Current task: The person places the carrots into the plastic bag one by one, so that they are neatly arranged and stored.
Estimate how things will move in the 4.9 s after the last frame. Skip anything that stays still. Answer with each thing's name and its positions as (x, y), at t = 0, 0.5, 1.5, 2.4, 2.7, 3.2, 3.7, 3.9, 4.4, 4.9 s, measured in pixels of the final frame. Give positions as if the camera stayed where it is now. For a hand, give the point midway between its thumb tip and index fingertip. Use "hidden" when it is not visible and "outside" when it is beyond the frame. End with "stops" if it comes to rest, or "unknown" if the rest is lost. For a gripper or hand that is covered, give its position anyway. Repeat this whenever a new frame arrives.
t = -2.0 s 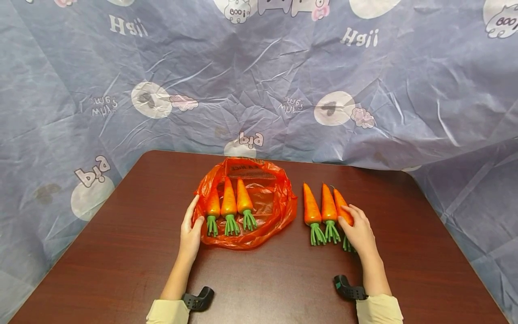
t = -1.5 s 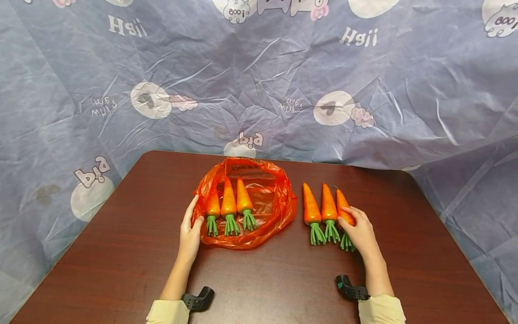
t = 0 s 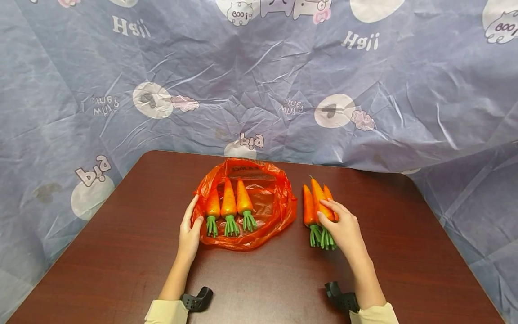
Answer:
orange carrot with green top: (323, 209) (305, 213) (268, 206) (257, 194) (256, 194) (258, 199) (259, 203) stops
right hand: (326, 207) (309, 212) (268, 206) (256, 192) (255, 193) (257, 198) (258, 204) (258, 205) (261, 203) (279, 203)

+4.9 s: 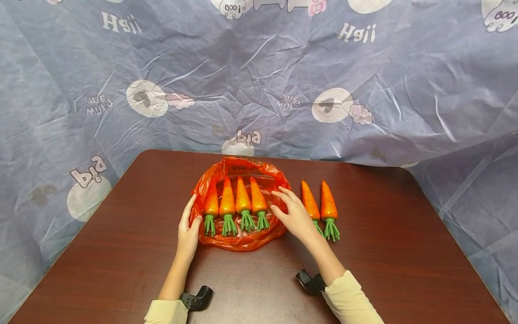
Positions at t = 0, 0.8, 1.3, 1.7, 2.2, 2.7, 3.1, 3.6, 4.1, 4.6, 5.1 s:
orange carrot with green top: (329, 208) (329, 208) (329, 208) (329, 208) (328, 209) (330, 211) (321, 209) (301, 215) (284, 217) (274, 203) (268, 192)
right hand: (277, 200) (332, 201) (335, 208) (333, 210) (334, 211) (335, 212) (325, 214) (306, 221) (289, 220) (277, 203) (269, 194)

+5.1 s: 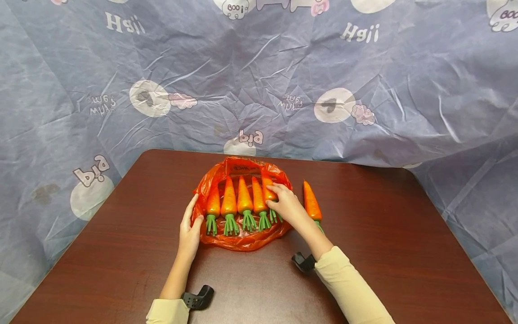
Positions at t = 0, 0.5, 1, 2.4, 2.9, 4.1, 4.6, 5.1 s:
orange carrot with green top: (312, 208) (312, 208) (312, 208) (311, 208) (312, 209) (310, 213) (314, 215) (303, 212)
right hand: (271, 194) (275, 196) (275, 201) (311, 204) (315, 215) (309, 214) (315, 215) (303, 216)

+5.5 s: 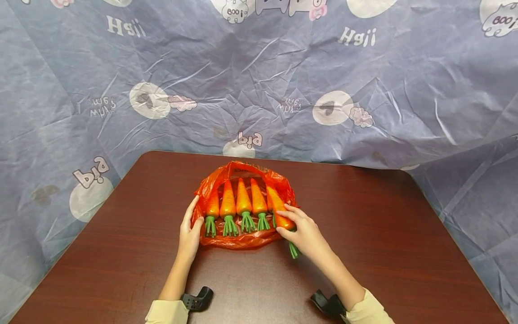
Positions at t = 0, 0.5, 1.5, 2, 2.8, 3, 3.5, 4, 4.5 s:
orange carrot with green top: (282, 217) (271, 203) (265, 196) (266, 196) (266, 195) (266, 196) stops
right hand: (282, 220) (270, 205) (265, 195) (265, 195) (265, 195) (265, 197) (266, 198) (267, 204) (271, 200)

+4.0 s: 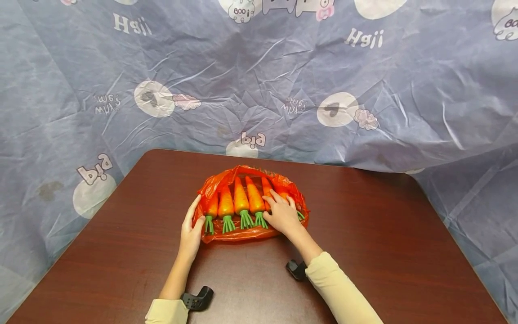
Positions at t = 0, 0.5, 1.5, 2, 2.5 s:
right hand: (269, 205) (273, 201) (362, 190) (356, 204) unknown

